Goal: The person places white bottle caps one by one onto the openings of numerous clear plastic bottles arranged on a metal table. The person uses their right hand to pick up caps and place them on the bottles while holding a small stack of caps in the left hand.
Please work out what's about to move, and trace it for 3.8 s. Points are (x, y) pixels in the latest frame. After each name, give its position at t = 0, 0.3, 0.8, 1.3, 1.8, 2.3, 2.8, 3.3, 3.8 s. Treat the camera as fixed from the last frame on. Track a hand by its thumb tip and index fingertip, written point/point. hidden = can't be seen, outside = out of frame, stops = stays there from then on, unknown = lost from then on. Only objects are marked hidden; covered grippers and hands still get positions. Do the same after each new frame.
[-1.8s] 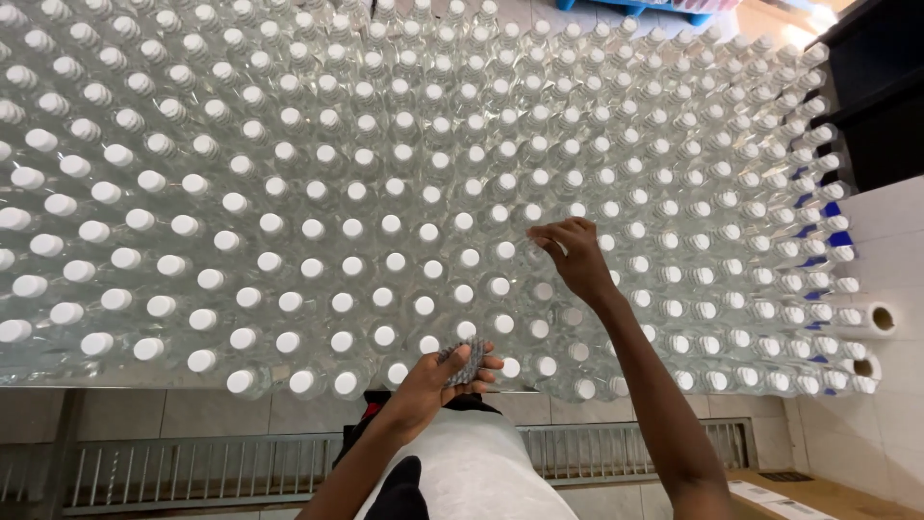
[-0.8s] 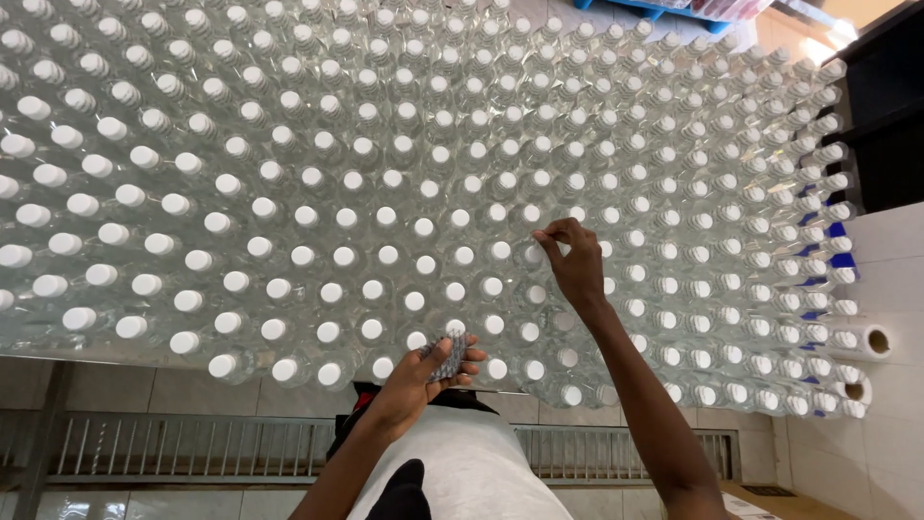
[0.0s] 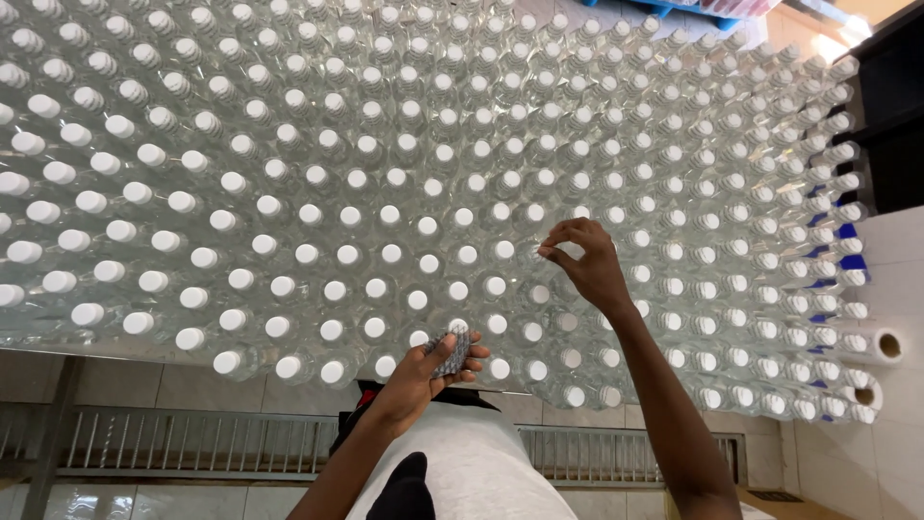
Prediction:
stack of printed clear cap seals: (452, 354) (450, 354) (443, 353) (443, 356) (437, 374) (378, 382) (323, 433) (340, 417) (360, 403)
clear plastic cap seal: hidden hidden hidden hidden hidden hidden (192, 428) (406, 405) (470, 385)
left hand: (451, 336)/(479, 336) (448, 338)/(475, 336) (441, 335)/(470, 337) (441, 337)/(469, 337) (435, 355)/(463, 357) (376, 360)/(414, 369) (333, 419)/(353, 452) (343, 404)/(379, 414) (359, 388)/(395, 396)
right hand: (540, 253)/(543, 246) (539, 234)/(543, 223) (544, 241)/(543, 235) (541, 266)/(542, 263) (543, 268)/(534, 250) (517, 288)/(521, 252) (349, 424)/(355, 404) (484, 384)/(492, 368) (496, 366)/(501, 356)

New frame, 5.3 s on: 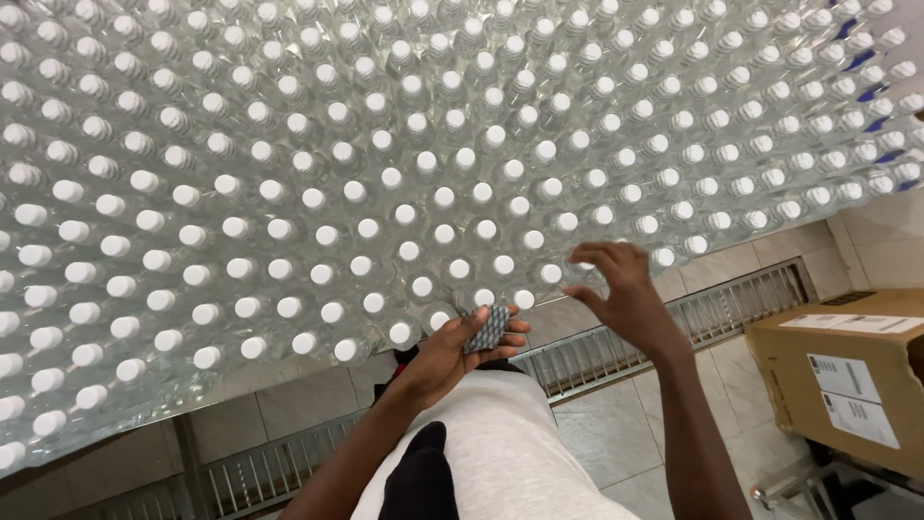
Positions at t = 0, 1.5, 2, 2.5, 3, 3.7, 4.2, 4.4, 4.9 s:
stack of printed clear cap seals: (488, 328) (483, 326) (486, 326) (494, 323) (510, 321) (488, 330) (475, 327) (476, 326) (472, 316)
clear plastic cap seal: hidden hidden hidden hidden (523, 303) (561, 194) (552, 195) (545, 196) (490, 223)
left hand: (484, 307)/(517, 310) (477, 311)/(504, 306) (480, 310)/(506, 304) (490, 306)/(515, 301) (511, 300)/(538, 304) (482, 318)/(510, 310) (467, 314)/(496, 305) (466, 313)/(495, 304) (466, 303)/(498, 294)
right hand: (564, 298)/(568, 263) (566, 228)/(574, 220) (576, 234)/(571, 223) (572, 236)/(575, 231) (518, 316)/(509, 288) (558, 178)/(552, 168) (557, 202)/(557, 189) (559, 200)/(560, 195) (532, 236)/(532, 217)

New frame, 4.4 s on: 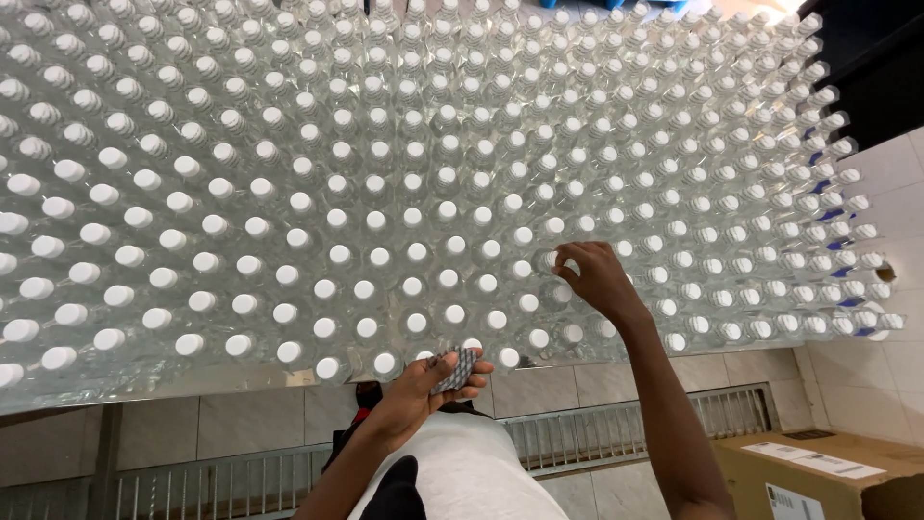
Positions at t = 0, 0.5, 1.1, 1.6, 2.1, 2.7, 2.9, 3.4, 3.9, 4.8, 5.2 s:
stack of printed clear cap seals: (458, 370) (457, 359) (466, 363) (444, 360) (449, 365) (479, 380) (484, 397) (469, 394) (467, 390) (459, 387) (467, 382)
clear plastic cap seal: (553, 260) (516, 264) (516, 264) (516, 264) (516, 264) hidden hidden hidden hidden hidden hidden
clear plastic cap seal: hidden hidden (493, 313) (553, 223) (553, 228) hidden hidden hidden hidden hidden hidden
clear plastic cap seal: hidden hidden hidden hidden hidden hidden (500, 381) (537, 327) (542, 339) stops
left hand: (453, 355)/(480, 354) (455, 344)/(485, 344) (469, 352)/(496, 366) (440, 346)/(467, 342) (447, 349)/(473, 345) (487, 361)/(510, 377) (495, 383)/(511, 407) (471, 380)/(493, 385) (470, 376)/(494, 379) (461, 371)/(487, 376) (473, 364)/(497, 374)
right hand: (556, 273)/(557, 268) (528, 297)/(531, 280) (500, 324)/(495, 304) (556, 221)/(551, 216) (552, 237)/(556, 235) (489, 378)/(489, 346) (497, 397)/(498, 372) (543, 329)/(534, 319) (551, 335)/(553, 330) (537, 352)/(541, 331) (518, 361)/(521, 334)

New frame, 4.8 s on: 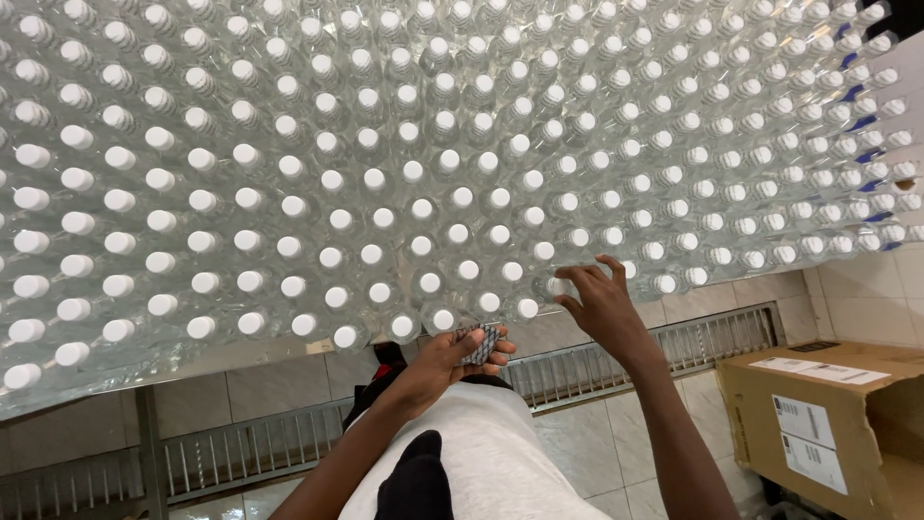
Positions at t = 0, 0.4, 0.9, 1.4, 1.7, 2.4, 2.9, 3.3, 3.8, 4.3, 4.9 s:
stack of printed clear cap seals: (479, 344) (487, 338) (493, 343) (481, 331) (474, 332) (481, 328) (477, 333) (458, 328) (458, 328) (466, 314) (472, 325)
clear plastic cap seal: hidden hidden (507, 322) (537, 242) (544, 253) hidden hidden (542, 253) stops
clear plastic cap seal: hidden hidden hidden hidden hidden hidden (513, 273) (534, 207) (535, 216) hidden hidden
left hand: (480, 329)/(506, 330) (491, 321)/(516, 327) (503, 331)/(522, 342) (478, 318)/(502, 318) (474, 318)/(498, 315) (483, 318)/(509, 320) (479, 322)/(502, 330) (455, 319)/(488, 320) (455, 317)/(487, 321) (468, 302)/(494, 302) (475, 314)/(497, 325)
right hand: (553, 299)/(556, 279) (537, 313)/(537, 285) (512, 334)/(505, 308) (544, 240)/(530, 232) (543, 265)/(548, 257) (504, 319)/(505, 293) (519, 286)/(516, 268) (536, 209)/(530, 199) (534, 232)/(532, 204) (492, 306)/(486, 269) (486, 317)/(471, 289)

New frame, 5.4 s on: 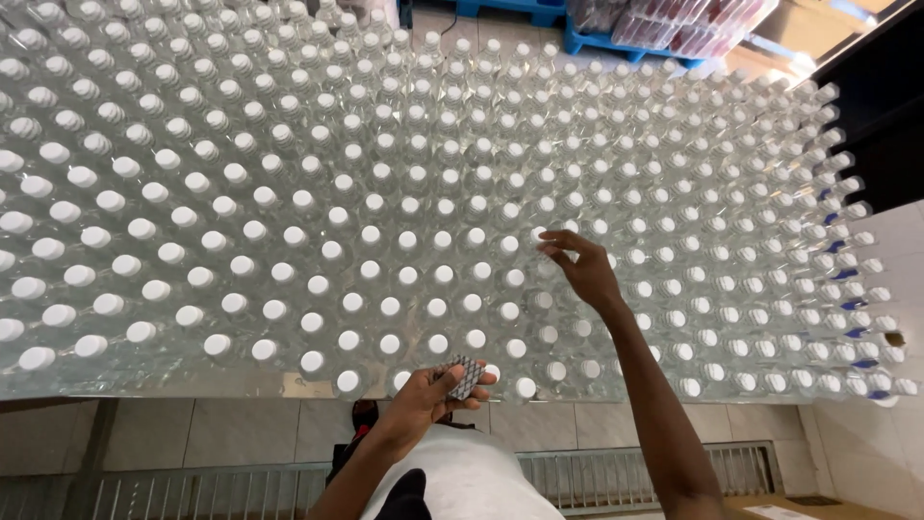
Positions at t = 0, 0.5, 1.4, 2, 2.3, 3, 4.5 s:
stack of printed clear cap seals: (462, 378) (454, 373) (465, 368) (445, 367) (431, 364) (436, 362) (458, 405)
clear plastic cap seal: (540, 247) (544, 267) (545, 266) (546, 265) (546, 265) hidden hidden
clear plastic cap seal: hidden hidden (475, 352) (536, 230) (538, 230) (541, 241) hidden
left hand: (461, 368)/(487, 369) (452, 354)/(478, 355) (482, 365)/(495, 365) (451, 359)/(465, 352) (436, 357)/(453, 351) (440, 360)/(457, 348) (466, 412)/(473, 407)
right hand: (546, 250)/(540, 235) (545, 278)/(547, 276) (477, 368)/(475, 349) (536, 229)/(534, 221) (539, 226)/(533, 219) (536, 252)/(536, 233) (526, 402)/(528, 401)

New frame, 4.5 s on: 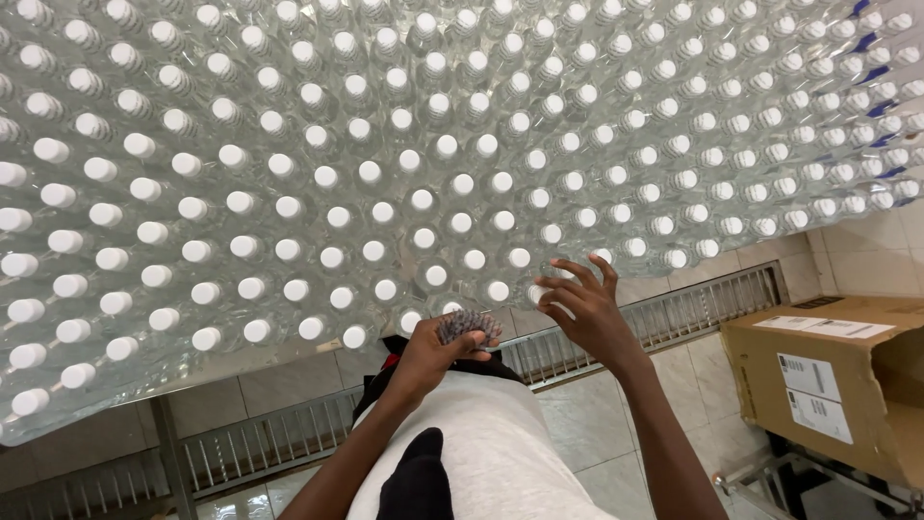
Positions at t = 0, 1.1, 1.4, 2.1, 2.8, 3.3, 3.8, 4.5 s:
stack of printed clear cap seals: (471, 329) (444, 308) (437, 310) (429, 312) (424, 313) (449, 303) (450, 315) (432, 315)
left hand: (480, 335)/(486, 327) (465, 306)/(475, 296) (454, 308)/(465, 294) (445, 311)/(457, 297) (442, 310)/(453, 294) (476, 310)/(472, 303) (457, 300)/(474, 298) (445, 305)/(455, 301)
right hand: (538, 307)/(541, 306) (516, 253)/(511, 240) (524, 255)/(515, 251) (524, 260)/(528, 260) (522, 269)/(527, 262) (475, 303)/(477, 275) (500, 246)/(499, 222) (507, 230)/(507, 224)

